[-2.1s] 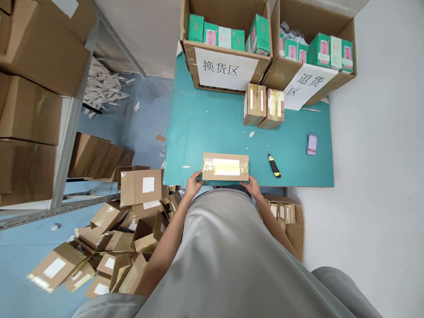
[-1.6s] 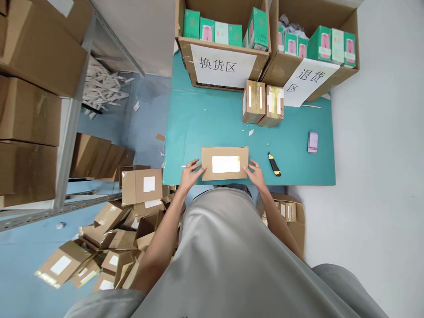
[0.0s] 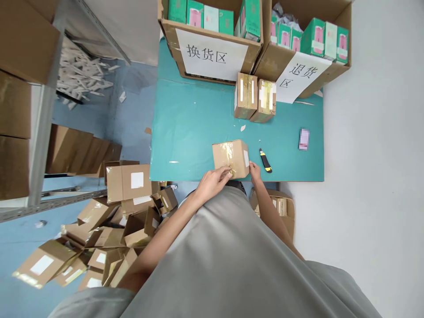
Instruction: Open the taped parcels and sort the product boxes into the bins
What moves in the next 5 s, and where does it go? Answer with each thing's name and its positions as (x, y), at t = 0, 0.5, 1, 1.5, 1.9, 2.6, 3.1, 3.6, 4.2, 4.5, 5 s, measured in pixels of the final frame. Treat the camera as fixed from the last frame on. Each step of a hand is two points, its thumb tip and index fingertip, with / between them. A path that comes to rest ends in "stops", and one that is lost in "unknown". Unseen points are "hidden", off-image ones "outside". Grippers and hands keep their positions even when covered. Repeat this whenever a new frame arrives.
long taped cardboard parcel: (231, 159) (210, 162) (184, 161) (180, 162) (197, 162) (206, 159) (209, 160) (216, 157) (233, 156) (224, 156) (208, 156)
left hand: (231, 175)/(233, 170) (192, 168)/(189, 165) (168, 170)/(168, 169) (168, 170)/(166, 168) (179, 166)/(174, 159) (190, 162)/(185, 156) (193, 170)/(187, 166) (199, 167)/(197, 159) (237, 184)/(239, 169) (217, 166)/(215, 155) (187, 164)/(186, 158)
right hand: (250, 159)/(245, 162) (228, 163)/(229, 162) (162, 176)/(165, 171) (157, 177)/(160, 171) (212, 165)/(214, 149) (231, 153)/(229, 159) (229, 164)/(231, 168) (236, 162)/(237, 167) (252, 161)/(250, 167) (247, 158)/(249, 162) (226, 156)/(228, 155)

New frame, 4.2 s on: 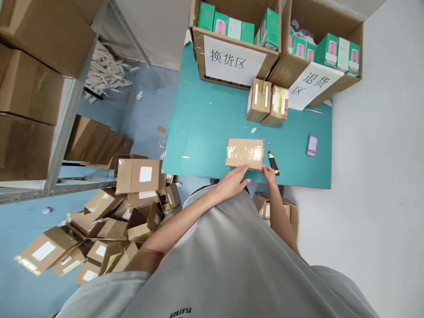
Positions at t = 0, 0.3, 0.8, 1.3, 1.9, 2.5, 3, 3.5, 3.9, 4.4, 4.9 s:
long taped cardboard parcel: (245, 154) (236, 153) (220, 153) (223, 152) (224, 155) stops
taped parcel with two white label strips: (259, 100) (259, 100) (259, 100) (259, 100) (259, 100) (259, 95) (252, 96) (233, 88) stops
taped parcel with wide white label: (278, 106) (278, 106) (278, 106) (278, 106) (278, 106) (276, 102) (266, 103) (249, 98) (253, 100) stops
left hand: (249, 179)/(251, 166) (231, 161)/(229, 151) (200, 158)/(199, 153) (204, 168)/(201, 166) (211, 151)/(206, 147) (250, 109)/(244, 104) (243, 109)/(239, 107) (231, 108)/(223, 101) (267, 133)/(263, 127) (294, 156)/(294, 152) (292, 160)/(297, 155)
right hand: (262, 161)/(259, 167) (257, 158)/(258, 163) (237, 155)/(238, 154) (238, 166)/(241, 163) (247, 155)/(247, 155) (274, 114)/(280, 115) (265, 117)/(270, 115) (245, 115)/(251, 111) (273, 128)/(275, 127) (298, 152)/(297, 154) (297, 155)/(296, 155)

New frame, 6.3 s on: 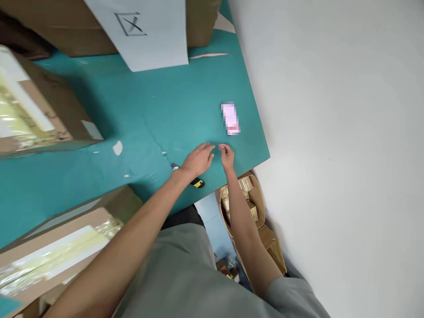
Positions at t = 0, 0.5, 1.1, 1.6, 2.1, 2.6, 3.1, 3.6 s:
long taped cardboard parcel: (60, 252) (60, 252) (81, 227) (60, 249) (62, 243) (67, 240) (61, 243) (62, 240)
black and yellow utility knife: (193, 179) (193, 179) (185, 175) (168, 187) (60, 255) (56, 252) (55, 249) (103, 221)
left hand: (218, 156)/(219, 145) outside (19, 270)/(14, 247) outside/(0, 262) (12, 288)/(12, 253) (22, 280)/(15, 250) (11, 286)/(7, 251) outside
right hand: (222, 145)/(217, 147) (133, 211)/(144, 205) (172, 186)/(180, 170) (149, 191)/(154, 187) (17, 290)/(51, 258) (11, 287)/(46, 255) outside/(32, 257) (55, 248)/(86, 238)

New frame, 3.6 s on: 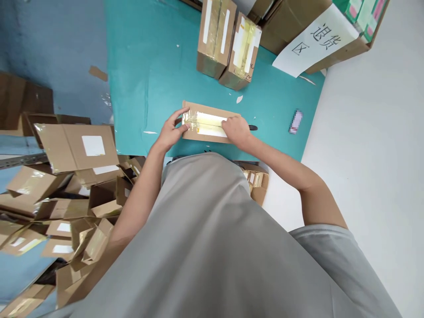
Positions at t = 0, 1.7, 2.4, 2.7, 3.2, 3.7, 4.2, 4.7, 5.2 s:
long taped cardboard parcel: (211, 124) (226, 130) (229, 140) (232, 139) (231, 138) (232, 140) (233, 140) (234, 139) (232, 137)
black and yellow utility knife: (235, 126) (256, 138) (232, 147) (221, 151) (220, 151) (217, 150) (217, 156) (243, 153) (251, 145)
left hand: (193, 123)/(189, 108) (198, 121)/(194, 120) (217, 130)/(216, 126) (216, 130)/(216, 126) (214, 130)/(216, 127) (213, 132)/(215, 129) (211, 128)/(213, 126) (216, 135)/(210, 124) (221, 140)/(215, 116)
right hand: (222, 123)/(221, 130) (249, 128)/(249, 132) unknown

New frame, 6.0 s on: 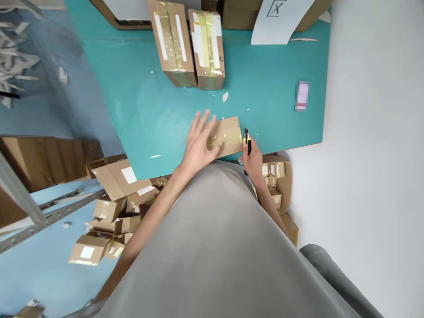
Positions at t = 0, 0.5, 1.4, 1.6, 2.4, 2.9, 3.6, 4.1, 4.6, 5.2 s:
long taped cardboard parcel: (224, 138) (220, 136) (217, 135) (207, 144) (210, 141) (210, 138) (208, 135) (208, 136) (218, 135) (216, 135)
black and yellow utility knife: (248, 143) (244, 140) (248, 154) (240, 152) (220, 146) (205, 142) (194, 144) (205, 141) (255, 129) (215, 136)
left hand: (225, 146)/(219, 121) (236, 150)/(242, 137) (237, 153)/(236, 131) (213, 156)/(212, 136) (194, 153)/(185, 141) (196, 150)/(185, 135) (195, 148)/(185, 133) (193, 147)/(184, 133) (201, 146)/(191, 133) (199, 143)/(190, 132)
right hand: (245, 143)/(246, 136) (244, 143)/(245, 132) (246, 156)/(250, 146) unknown

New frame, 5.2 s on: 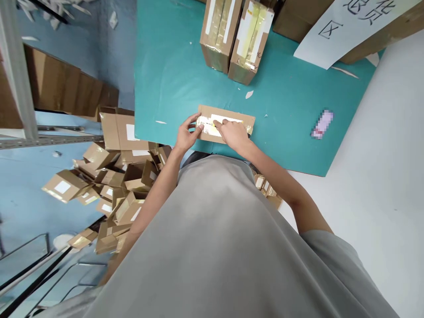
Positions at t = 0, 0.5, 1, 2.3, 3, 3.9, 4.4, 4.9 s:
black and yellow utility knife: (222, 125) (232, 131) (272, 143) (259, 137) (213, 144) (207, 146) (207, 151) (253, 142)
left hand: (205, 126)/(201, 113) (204, 125)/(201, 113) (206, 125)/(204, 114) (205, 128)/(207, 115) (208, 123)/(211, 118) (207, 124)/(211, 119) (207, 124)/(210, 118) (209, 136)/(208, 116)
right hand: (219, 128)/(215, 122) (222, 128)/(219, 126) (264, 141)/(259, 139) (246, 127)/(251, 133) (210, 147)/(214, 139) (206, 149)/(211, 146) (207, 155)/(211, 149) (250, 141)/(252, 138)

